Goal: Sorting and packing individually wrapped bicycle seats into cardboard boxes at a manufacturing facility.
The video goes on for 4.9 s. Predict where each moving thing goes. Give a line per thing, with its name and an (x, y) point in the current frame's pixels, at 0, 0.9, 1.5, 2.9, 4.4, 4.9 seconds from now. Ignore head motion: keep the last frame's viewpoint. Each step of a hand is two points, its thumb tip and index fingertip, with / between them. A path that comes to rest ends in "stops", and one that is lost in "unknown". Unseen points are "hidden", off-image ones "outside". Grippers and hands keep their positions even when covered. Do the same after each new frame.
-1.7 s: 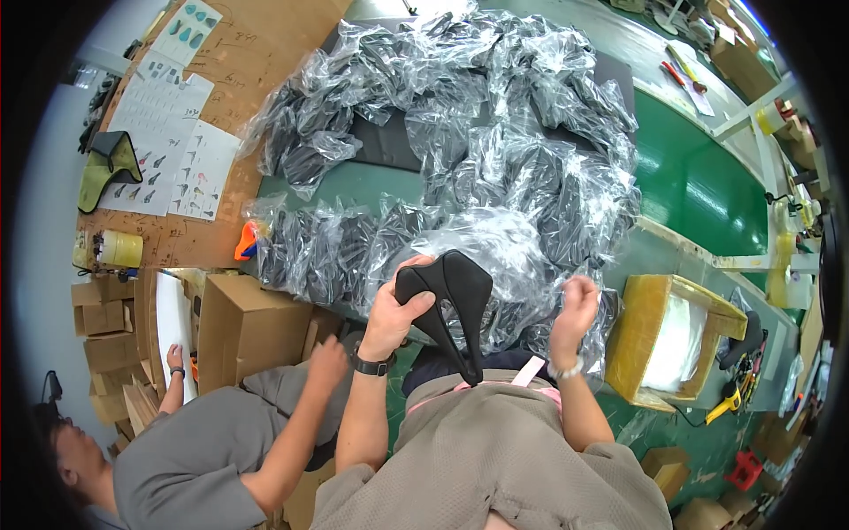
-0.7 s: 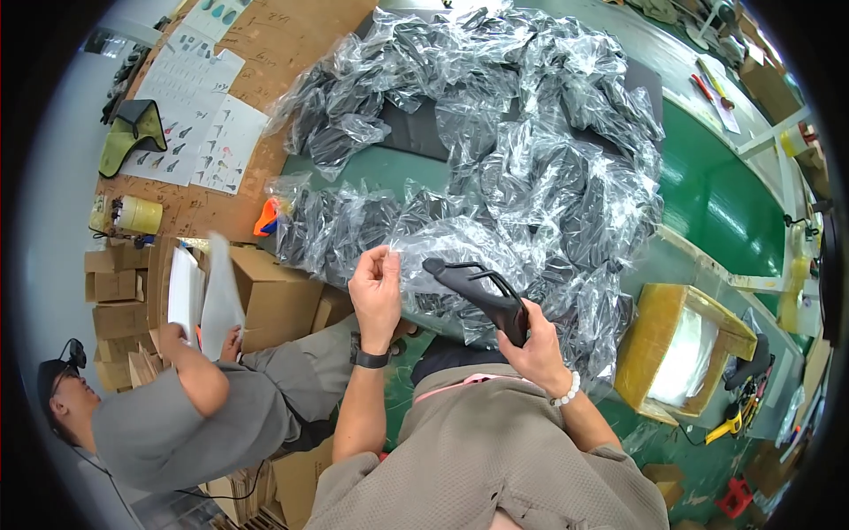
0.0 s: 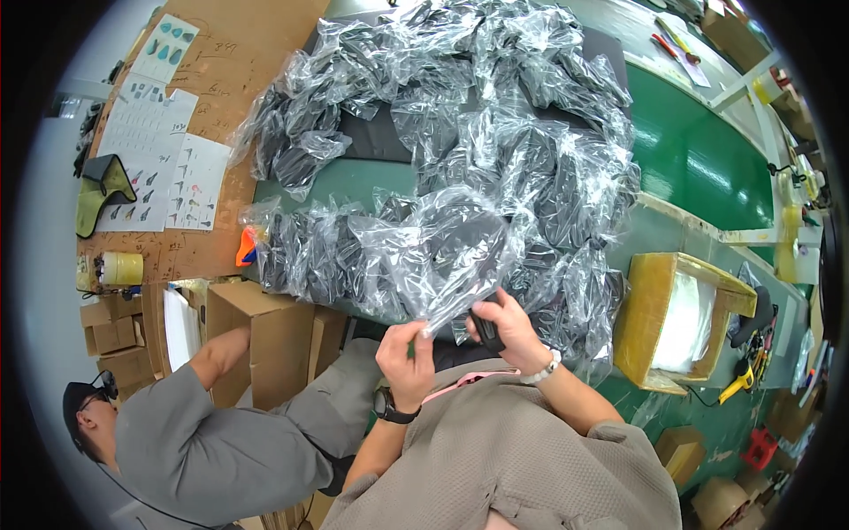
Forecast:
black bicycle saddle with cutout: (471, 265) (439, 265) (431, 268) (441, 274) hidden hidden
clear plastic bag: (438, 258) (418, 255) (434, 255) (440, 280) hidden hidden
left hand: (430, 331)/(426, 325) (360, 314)/(365, 296) (398, 283)/(415, 269) (423, 299)/(432, 281) (422, 148)/(400, 146) (417, 142)/(381, 139)
right hand: (477, 305)/(473, 295) (460, 320)/(458, 277) (465, 318)/(454, 310) (439, 313)/(456, 269) (489, 103)/(509, 80) (509, 122)/(507, 113)

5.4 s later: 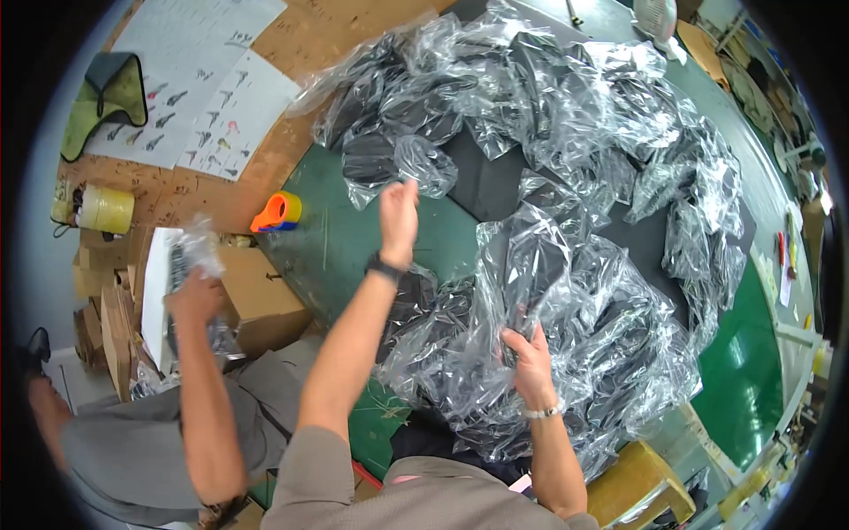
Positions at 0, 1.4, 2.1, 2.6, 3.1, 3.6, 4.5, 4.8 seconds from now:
plastic-wrapped black saddle: (395, 164) (485, 261) (477, 199) (474, 203) (474, 203) (474, 203) hidden hidden
plastic-wrapped black saddle: (692, 238) (692, 238) (699, 232) (701, 229) (620, 339) (533, 343) hidden hidden
plastic-wrapped black saddle: hidden hidden hidden hidden (711, 314) (701, 289) (466, 379) (420, 378)
left hand: (416, 184)/(419, 196) (457, 275)/(448, 262) (460, 228)/(440, 205) (545, 352)/(543, 337) (576, 323)/(593, 327) (517, 378)/(514, 367) (482, 409)/(477, 384) (424, 397)/(418, 376)
right hand: (505, 333)/(513, 307) (469, 357)/(486, 326) (671, 259)/(690, 252) (688, 274)/(696, 272) (582, 400)/(578, 389) (694, 317)/(700, 303) (473, 434)/(490, 402) (417, 454)/(427, 421)

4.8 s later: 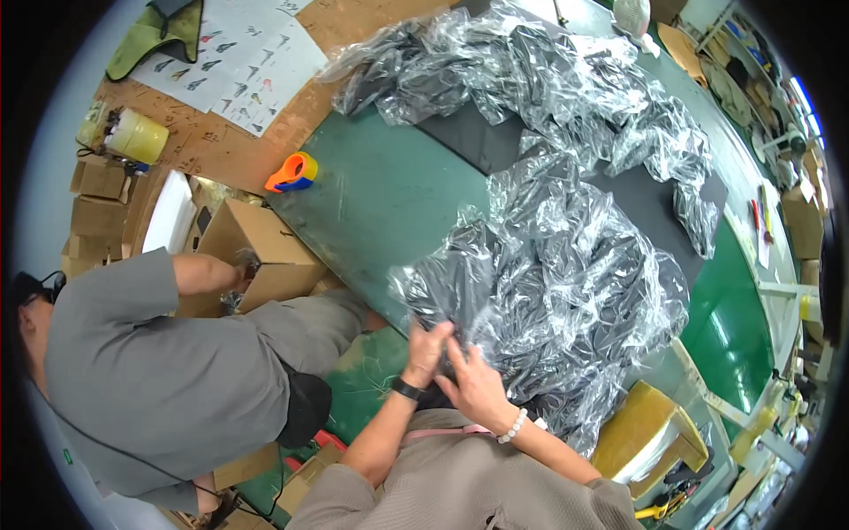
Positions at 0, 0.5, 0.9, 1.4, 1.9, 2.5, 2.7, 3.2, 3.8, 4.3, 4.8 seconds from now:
plastic-wrapped black saddle: (448, 291) (400, 245) (371, 234) (380, 225) stops
plastic-wrapped black saddle: hidden (535, 70) (535, 70) (535, 70) (528, 57) (536, 145) (519, 153) (499, 191) (484, 311) (475, 332) (329, 232)
left hand: (447, 321)/(440, 304) (391, 251)/(391, 244) (361, 235)/(345, 228) (526, 185)/(493, 160) (539, 95)/(532, 108) (502, 173)/(510, 176) (482, 192)/(497, 192) (492, 278)/(499, 273) (466, 344)/(472, 332) (479, 348)/(482, 337) (322, 229)/(338, 217)
right hand: (444, 381)/(454, 340) (486, 366)/(493, 348) (474, 353)/(479, 336) (563, 241)/(566, 231) (538, 275)/(538, 269) (566, 221)/(562, 218) (547, 198)/(539, 198) (529, 235)/(524, 217) (511, 365)/(508, 325) (494, 386)/(495, 360) (501, 375)/(507, 358)

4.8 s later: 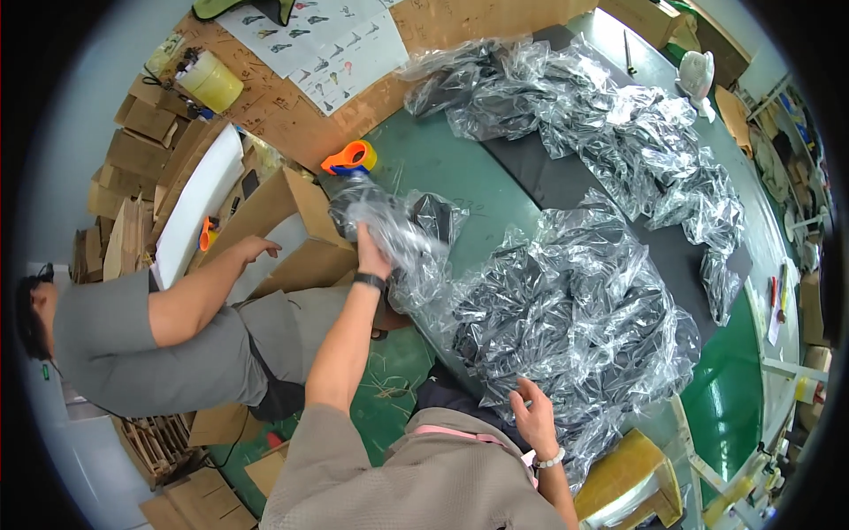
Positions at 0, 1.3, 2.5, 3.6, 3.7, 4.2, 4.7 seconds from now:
plastic-wrapped black saddle: (378, 225) (394, 200) (382, 202) stops
plastic-wrapped black saddle: (488, 111) (488, 111) (482, 130) (529, 329) (532, 342) (520, 355) (521, 347)
left hand: (370, 220)/(388, 213) (426, 235)/(425, 206) (493, 143)/(491, 143) (529, 379)/(534, 355) (541, 394)/(539, 358) (510, 392)/(515, 384) (505, 375)/(512, 354)
right hand: (514, 395)/(521, 380) (556, 340)/(564, 329) (699, 207)/(702, 213) (554, 413)/(544, 391) (572, 412)/(554, 403) (551, 406)/(534, 396) (532, 401)/(523, 386)

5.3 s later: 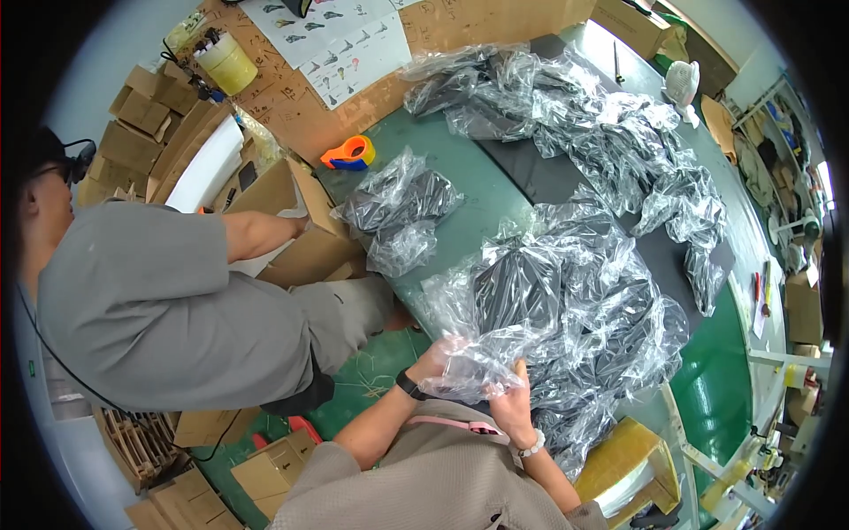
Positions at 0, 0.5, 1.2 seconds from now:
plastic-wrapped black saddle: (501, 305) (453, 273) (461, 243)
left hand: (467, 348)/(479, 342) (451, 295)/(448, 281) (438, 241)/(449, 240)

